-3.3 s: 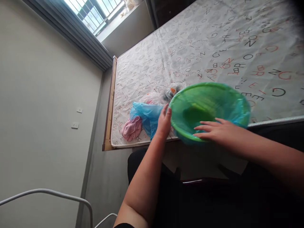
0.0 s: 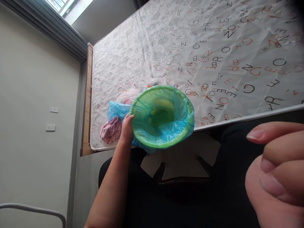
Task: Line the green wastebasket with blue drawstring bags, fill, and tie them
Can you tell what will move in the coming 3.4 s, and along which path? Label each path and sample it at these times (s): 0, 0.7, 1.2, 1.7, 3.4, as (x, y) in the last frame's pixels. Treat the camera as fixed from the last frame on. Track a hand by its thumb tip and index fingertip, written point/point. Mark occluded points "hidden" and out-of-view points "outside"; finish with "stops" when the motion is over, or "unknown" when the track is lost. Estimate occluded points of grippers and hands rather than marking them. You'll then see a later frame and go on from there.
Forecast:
green plastic wastebasket: (161, 117) (163, 120) (166, 120) (167, 114) (136, 122)
blue drawstring bag: (165, 122) (167, 125) (170, 125) (170, 119) (134, 128)
clear plastic bag of trash: (152, 84) (152, 84) (152, 84) (163, 39) (157, 110)
left hand: (134, 115)/(135, 113) (136, 118)/(138, 112) (138, 120)/(141, 115) (142, 114)/(143, 107) (150, 122)/(166, 109)

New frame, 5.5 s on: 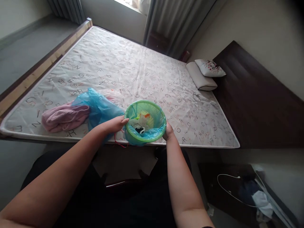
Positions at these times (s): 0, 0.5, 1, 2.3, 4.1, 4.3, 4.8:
green plastic wastebasket: (145, 122) (131, 120) (125, 119) (131, 112) (153, 110) (156, 108) (153, 108)
blue drawstring bag: (145, 127) (130, 125) (129, 121) (140, 115) (153, 113) (155, 111) (154, 109)
left hand: (132, 119)/(132, 124) (122, 108)/(122, 105) (118, 106)/(116, 104) (119, 105)/(119, 102) unknown

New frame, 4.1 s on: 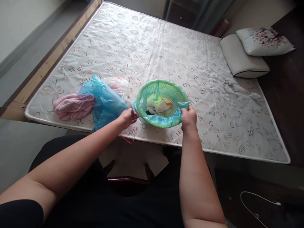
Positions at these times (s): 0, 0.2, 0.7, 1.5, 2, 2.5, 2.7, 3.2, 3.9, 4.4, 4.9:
green plastic wastebasket: (162, 104) (165, 101) (161, 101) (154, 102) (150, 94) (152, 96) (153, 100) (146, 108) (147, 104) (149, 106) (142, 104)
blue drawstring bag: (161, 108) (164, 105) (162, 103) (155, 105) (151, 98) (152, 100) (154, 103) (147, 110) (148, 107) (150, 108) (143, 107)
right hand: (182, 109)/(181, 108) (185, 109)/(184, 107) (185, 103)/(186, 103) (176, 107)/(173, 103) (171, 111)/(175, 97) (178, 107)/(178, 99) (183, 104)/(181, 100) (175, 110)/(171, 106) (179, 104)/(179, 95) (176, 102)/(180, 94) (168, 101)/(170, 104)

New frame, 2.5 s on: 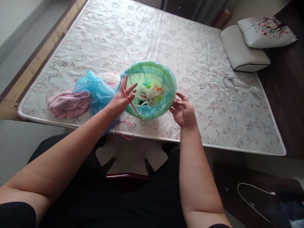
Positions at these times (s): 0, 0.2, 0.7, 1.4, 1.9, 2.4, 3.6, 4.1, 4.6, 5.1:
green plastic wastebasket: (150, 91) (151, 95) (143, 104) (143, 99) (146, 101) (139, 100) (142, 100) (143, 100) stops
blue drawstring bag: (150, 95) (152, 98) (144, 106) (146, 102) (148, 103) (140, 102) (143, 102) (142, 102) (141, 98) (142, 101)
left hand: (137, 90)/(131, 77) (126, 79)/(131, 78) (107, 79)/(129, 80) (103, 80)/(121, 79) (138, 98)/(132, 76) (139, 109)/(140, 91) (136, 89)/(141, 98) (130, 92)/(129, 99) unknown
right hand: (176, 102)/(177, 94) (181, 99)/(179, 95) (173, 105)/(169, 101) (178, 99)/(177, 89) (174, 96)/(178, 88) (166, 96)/(169, 99) (163, 97)/(168, 104) (170, 94)/(172, 101) (180, 92)/(180, 94) (171, 97)/(173, 99)

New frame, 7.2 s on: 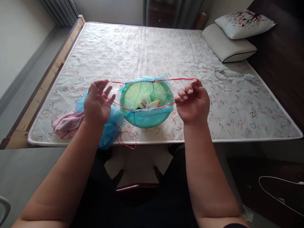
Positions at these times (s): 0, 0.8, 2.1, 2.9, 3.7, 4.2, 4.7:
blue drawstring bag: (146, 103) (145, 111) (142, 116) (137, 113) (136, 114) (138, 111) (140, 113)
left hand: (92, 81)/(104, 85) (139, 87)/(138, 98) (159, 125)/(153, 130) (137, 103)/(137, 107) (137, 104)/(132, 109) (127, 99)/(130, 106) (127, 104)/(134, 111)
right hand: (191, 80)/(194, 84) (150, 93)/(145, 79) (148, 93)/(141, 99) (138, 104)/(144, 111) (140, 105)/(136, 106) (136, 104)/(134, 108) (150, 85)/(145, 98)

